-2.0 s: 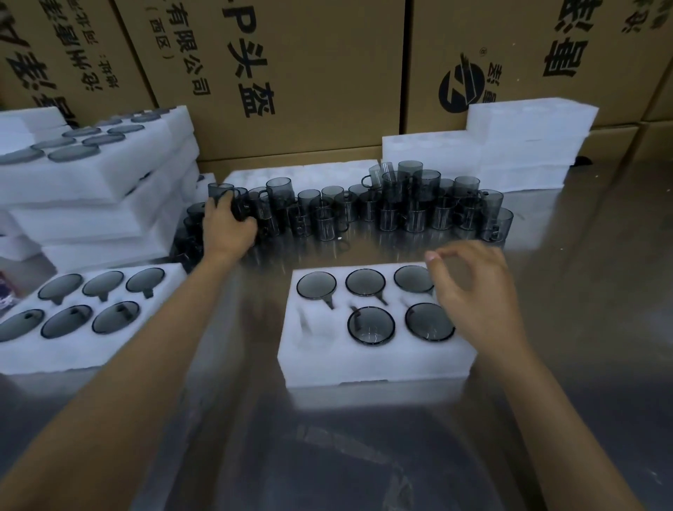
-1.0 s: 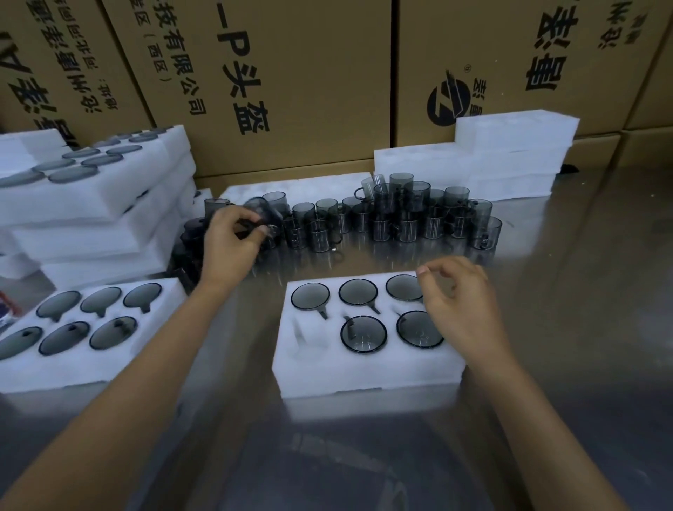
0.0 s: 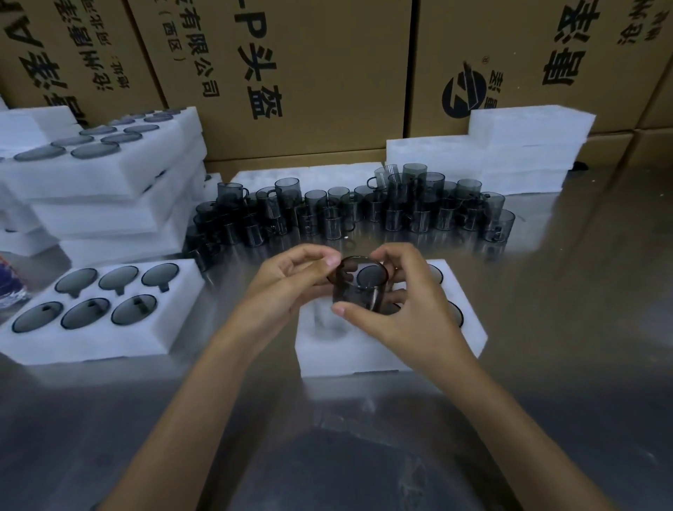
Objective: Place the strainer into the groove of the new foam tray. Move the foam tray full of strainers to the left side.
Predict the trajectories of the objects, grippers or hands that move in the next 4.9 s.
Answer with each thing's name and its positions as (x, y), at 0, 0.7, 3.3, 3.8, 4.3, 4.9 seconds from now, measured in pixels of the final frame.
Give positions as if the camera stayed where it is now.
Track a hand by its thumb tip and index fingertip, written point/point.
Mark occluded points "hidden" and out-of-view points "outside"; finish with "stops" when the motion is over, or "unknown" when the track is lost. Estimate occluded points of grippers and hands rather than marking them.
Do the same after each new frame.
white foam tray: (387, 318) (387, 318) (91, 288) (79, 289) (157, 277) (157, 277)
smoky glass cup with handle: (360, 283) (326, 311) (3, 295) (5, 292) hidden hidden
left hand: (339, 255)/(343, 256) (320, 294)/(325, 271) unknown
right hand: (335, 306)/(371, 261) (316, 335)/(325, 283) (164, 242)/(190, 247) (158, 255)/(197, 264) (325, 192)/(320, 198) (445, 161)/(446, 143)

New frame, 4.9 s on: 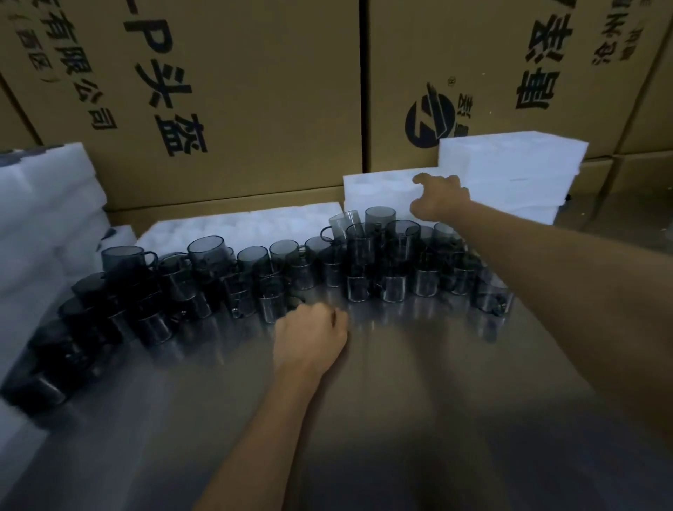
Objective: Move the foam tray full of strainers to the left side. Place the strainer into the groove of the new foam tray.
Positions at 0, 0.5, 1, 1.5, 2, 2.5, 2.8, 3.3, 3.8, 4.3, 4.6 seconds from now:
white foam tray: (394, 190) (395, 149) (360, 157) (379, 381) (388, 396) (394, 390) (406, 405) outside outside stops
smoky glass cup with handle: (404, 238) (404, 238) (404, 238) (404, 238) (404, 238) (404, 239) (426, 235) (367, 382) (359, 411) (334, 439) (328, 439)
left hand: (334, 306)/(321, 334) (333, 303)/(319, 327) (292, 287)/(298, 321) (263, 326)/(284, 316) (292, 384)/(280, 327) (293, 368)/(294, 322) (298, 382)/(304, 329) (301, 485)/(324, 398) (356, 472)/(341, 366) outside/(320, 408) (339, 507)/(322, 397)
right hand: (417, 203)/(415, 180) (415, 177)/(409, 155) (401, 197)/(383, 162) (429, 393)/(391, 354) (516, 325)/(509, 288) (402, 260)/(396, 231) (431, 245)/(423, 236) (370, 396)/(371, 403) (379, 468)/(369, 471) (382, 470)/(349, 407) (361, 469)/(344, 404)

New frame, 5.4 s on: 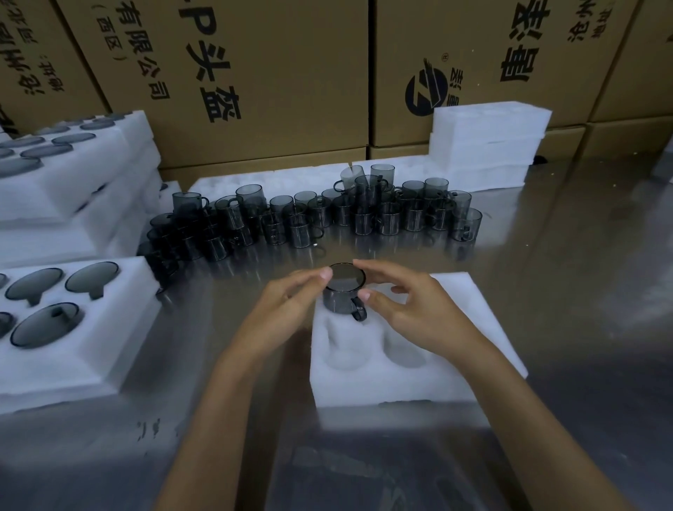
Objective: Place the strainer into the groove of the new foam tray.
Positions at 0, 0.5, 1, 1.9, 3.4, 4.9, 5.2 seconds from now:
white foam tray: (410, 339) (410, 339) (410, 339) (376, 319) (368, 319) stops
smoky glass cup with handle: (344, 288) (344, 296) (345, 296) (312, 281) stops
smoky glass cup with handle: (368, 190) (368, 190) (368, 190) (362, 192) (360, 266) (363, 276) (363, 279)
left hand: (330, 275)/(340, 269) (339, 297)/(345, 276) (337, 294)/(336, 273) (305, 279)/(304, 262) (351, 287)/(348, 235) (354, 274)/(353, 250) (353, 279)/(354, 256)
right hand: (361, 293)/(352, 260) (362, 290)/(349, 276) (363, 297)/(351, 273) (371, 197)/(369, 191) (390, 278)/(380, 270) (409, 299)/(375, 264) (403, 300)/(371, 269)

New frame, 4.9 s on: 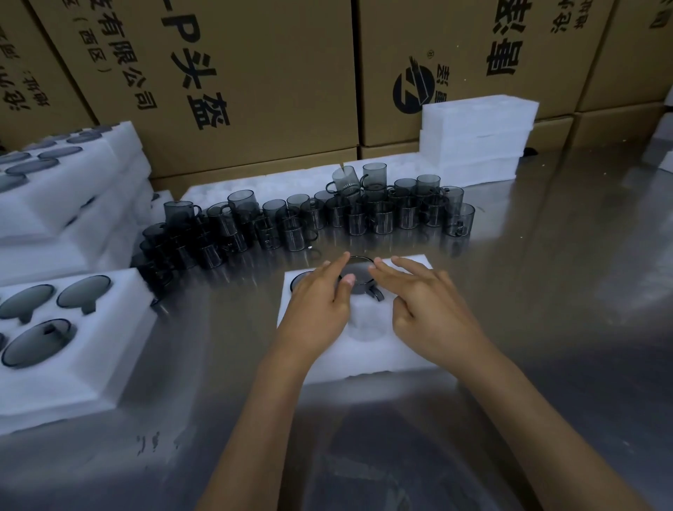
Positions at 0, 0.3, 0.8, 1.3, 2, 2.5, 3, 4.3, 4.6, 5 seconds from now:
smoky glass cup with handle: (293, 235) (293, 235) (293, 235) (293, 235) (315, 229) (396, 238) (404, 261) (404, 272) stops
left hand: (349, 275)/(347, 251) (348, 280)/(349, 257) (346, 280)/(345, 255) (276, 242)/(283, 223) (325, 238)/(313, 231) (395, 263)/(385, 256) (411, 278)/(392, 236) (387, 280)/(389, 251) stops
right hand: (405, 297)/(369, 264) (399, 299)/(366, 269) (401, 300)/(369, 267) (400, 292)/(374, 270) (440, 264)/(427, 253) (415, 256)/(417, 223) (429, 249)/(418, 258) (431, 266)/(429, 251) (467, 250)/(472, 233) (462, 232)/(463, 232)

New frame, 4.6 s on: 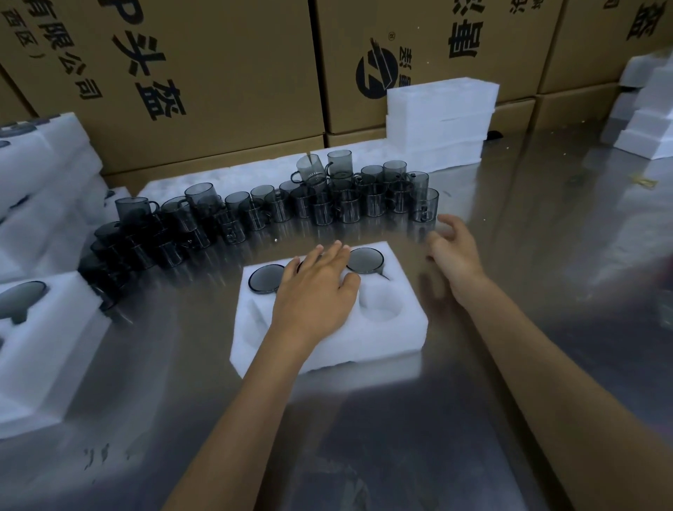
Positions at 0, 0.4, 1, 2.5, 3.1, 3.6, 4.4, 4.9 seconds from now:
smoky glass cup with handle: (425, 205) (427, 203) (432, 244) (380, 286) (379, 294) (379, 299) stops
smoky glass cup with handle: (178, 214) (178, 214) (178, 214) (178, 214) (178, 214) (178, 214) (180, 212) (195, 224)
left hand: (346, 268)/(347, 239) (346, 267)/(347, 239) (349, 256)/(356, 223) (398, 315)/(368, 276) (374, 294)/(366, 266) (376, 299)/(365, 272) (192, 227)/(183, 221) (225, 231)/(206, 226)
right hand: (430, 235)/(435, 217) (427, 217)/(428, 217) (444, 248)/(435, 220) (378, 265)/(367, 269) (380, 263)/(370, 257) (376, 278)/(379, 240) (409, 245)/(401, 264) (411, 248)/(401, 257)

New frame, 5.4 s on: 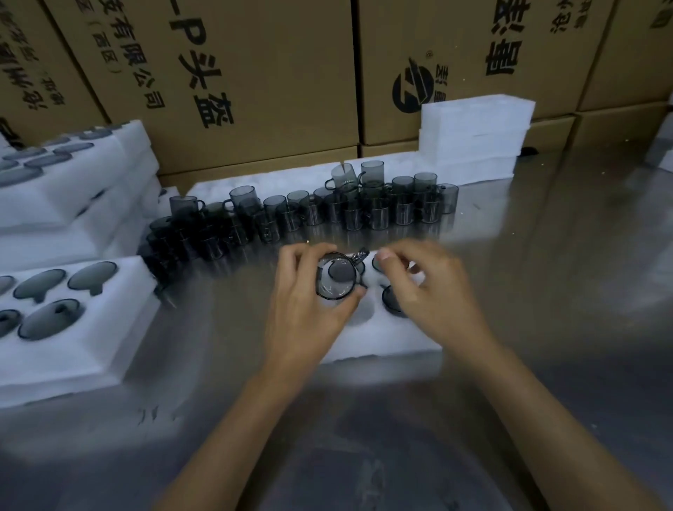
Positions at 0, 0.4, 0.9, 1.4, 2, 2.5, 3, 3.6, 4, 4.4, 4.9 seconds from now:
smoky glass cup with handle: (339, 275) (349, 290) (348, 296) (351, 297) (348, 302) (349, 306) stops
smoky glass cup with handle: (267, 228) (267, 228) (267, 228) (267, 228) (267, 228) (267, 228) (267, 228) (269, 233) (250, 239) (318, 262) (318, 300)
left hand: (364, 291)/(339, 252) (377, 314)/(353, 261) (363, 327)/(345, 283) (362, 317)/(342, 281) (354, 319)/(342, 285) (340, 307)/(342, 289) (256, 263)/(259, 250) (262, 240)/(263, 245) (235, 261)/(244, 261) (286, 261)/(295, 266) (306, 269)/(324, 250)
right hand: (383, 253)/(376, 264) (368, 275)/(360, 270) (361, 277)/(357, 278) (375, 284)/(358, 275) (371, 291)/(360, 288) (367, 298)/(361, 290) (448, 248)/(430, 261) (441, 247)/(423, 268) (442, 247)/(424, 255) (331, 284)/(336, 252) (316, 326)/(323, 271)

